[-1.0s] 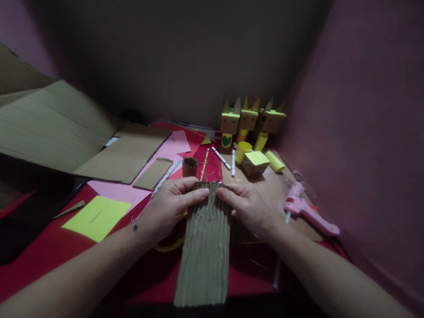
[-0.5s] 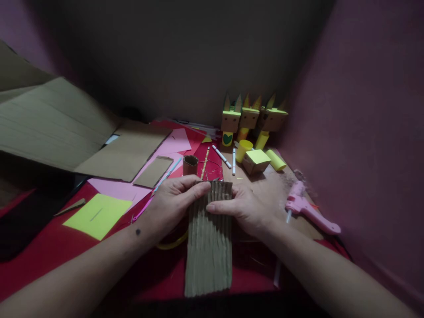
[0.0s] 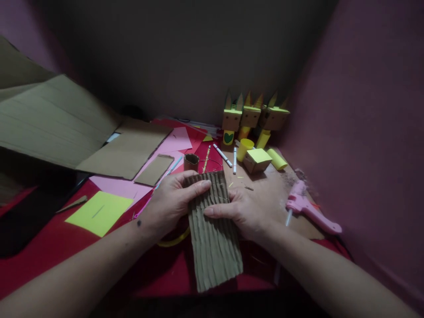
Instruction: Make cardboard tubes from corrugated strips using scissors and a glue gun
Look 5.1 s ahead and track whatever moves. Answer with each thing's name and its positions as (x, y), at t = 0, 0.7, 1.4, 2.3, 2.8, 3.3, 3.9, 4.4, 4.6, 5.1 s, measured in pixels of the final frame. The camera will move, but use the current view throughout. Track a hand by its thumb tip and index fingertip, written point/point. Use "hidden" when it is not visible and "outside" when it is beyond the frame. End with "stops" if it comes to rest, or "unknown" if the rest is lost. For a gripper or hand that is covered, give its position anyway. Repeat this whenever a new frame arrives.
corrugated cardboard strip: (213, 228) (210, 206) (215, 179) (204, 174) (218, 163) (213, 159) (224, 162) (217, 169) (218, 176) (227, 184)
left hand: (214, 184)/(215, 183) (214, 185)/(214, 176) (218, 190)/(209, 203) unknown
right hand: (204, 214)/(202, 205) (207, 212)/(203, 207) (210, 198)/(202, 196) (209, 218)/(206, 219) (212, 205)/(208, 185) (219, 188)/(210, 197) (225, 175)/(220, 180) (227, 183)/(216, 177) (235, 181)/(223, 164) (229, 183)/(226, 170)

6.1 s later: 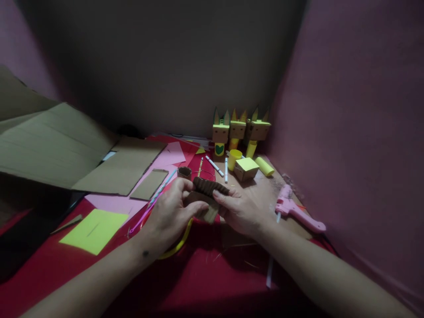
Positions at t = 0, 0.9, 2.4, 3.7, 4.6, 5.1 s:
corrugated cardboard strip: (207, 194) (199, 215) (201, 191) stops
left hand: (207, 202)/(197, 192) (189, 209)/(202, 193) (201, 197)/(196, 175) (203, 197)/(196, 174) (201, 203)/(211, 189) (199, 196)/(201, 182)
right hand: (211, 193)/(201, 185) (210, 222)/(185, 203) (207, 195)/(198, 193) (210, 191)/(202, 186) (215, 188)/(207, 189) (211, 191)/(204, 186)

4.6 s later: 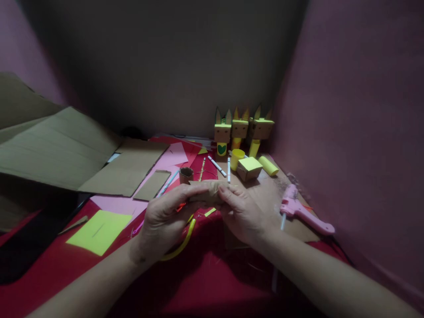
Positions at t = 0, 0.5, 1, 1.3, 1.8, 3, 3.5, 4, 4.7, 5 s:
corrugated cardboard strip: (208, 192) (205, 191) (202, 189) (198, 187) (201, 192) (203, 191) (206, 195) (204, 196) (205, 191) (203, 200)
left hand: (204, 204)/(213, 190) (201, 197)/(203, 183) (202, 195)/(197, 178) (197, 192)/(193, 173) (196, 196)/(193, 177) (202, 199)/(195, 176) (205, 205)/(200, 181) (200, 190)/(199, 178) (213, 212)/(207, 181) (215, 213)/(212, 197)
right hand: (218, 189)/(209, 190) (213, 192)/(206, 187) (206, 198)/(204, 203) (211, 199)/(209, 205) (212, 201)/(207, 184) (212, 194)/(208, 203) (207, 202)/(199, 192) (207, 204)/(200, 193) (213, 196)/(208, 191) (214, 201)/(210, 206)

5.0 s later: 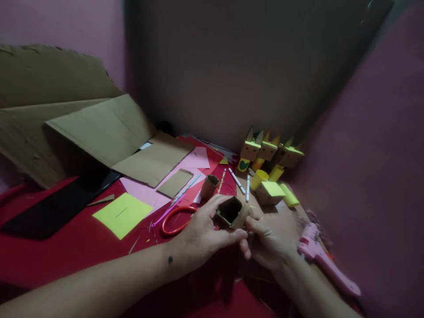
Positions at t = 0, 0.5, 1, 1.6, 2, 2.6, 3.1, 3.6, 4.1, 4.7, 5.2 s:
corrugated cardboard strip: (234, 215) (232, 222) (234, 224) (232, 214) (234, 222) (232, 217) (240, 197) (242, 198) (244, 198) (239, 200) (239, 201)
left hand: (250, 232)/(245, 214) (246, 250)/(244, 196) (259, 250)/(253, 220) (259, 247)/(250, 203) (264, 249)/(250, 220) (258, 242)/(246, 208) (209, 185)/(203, 159) (242, 206)/(241, 203) (241, 203)/(238, 209) (236, 207)/(235, 204) (237, 205)/(232, 208)
right hand: (245, 218)/(236, 222) (239, 230)/(240, 228) (241, 235)/(237, 220) (240, 230)/(238, 213) (240, 240)/(236, 223) (238, 231)/(234, 217) (241, 211)/(245, 200) (244, 206)/(245, 201) (245, 207)/(242, 200) (245, 206)/(240, 209) (246, 204)/(242, 208)

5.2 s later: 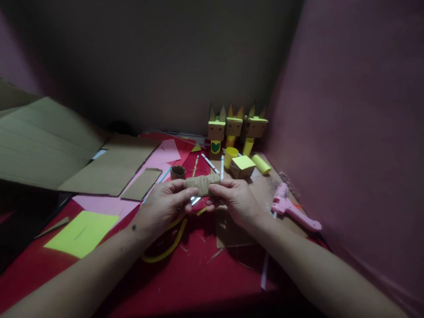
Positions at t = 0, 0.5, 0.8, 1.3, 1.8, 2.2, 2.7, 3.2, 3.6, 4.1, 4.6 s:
corrugated cardboard strip: (203, 185) (200, 187) (201, 185) (196, 187) (202, 202) (200, 204) (198, 199) (197, 191) stops
left hand: (201, 190)/(199, 194) (199, 188)/(197, 192) (201, 189)/(204, 183) (196, 190)/(199, 183) (202, 203)/(204, 207) (197, 204)/(198, 208) (191, 198)/(197, 192) (190, 194)/(194, 185) (192, 197)/(198, 188) (191, 197)/(194, 189) (188, 198)/(193, 185)
right hand: (207, 187)/(207, 191) (206, 184)/(207, 188) (206, 185)/(205, 190) (215, 192)/(209, 191) (217, 195)/(210, 200) (210, 198)/(195, 191) (203, 228)/(191, 183) (201, 201)/(197, 199) (202, 201)/(200, 211) (200, 205)/(200, 212) (201, 204)/(198, 180)

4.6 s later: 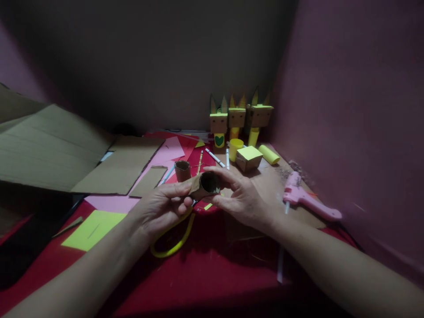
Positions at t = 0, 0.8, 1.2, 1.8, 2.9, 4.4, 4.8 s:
corrugated cardboard strip: (202, 185) (198, 180) (206, 181) (209, 182) (204, 200) (207, 183) (206, 185)
left hand: (194, 192)/(198, 178) (201, 185)/(204, 179) (201, 189)/(199, 195) (185, 178)/(186, 173) (186, 198)/(197, 198) (199, 185)/(203, 196) (199, 183)/(203, 192)
right hand: (207, 196)/(202, 172) (204, 192)/(201, 191) (211, 187)/(209, 189) (217, 185)/(218, 188) (217, 195)/(219, 203) (212, 186)/(211, 188) (209, 190)/(207, 192)

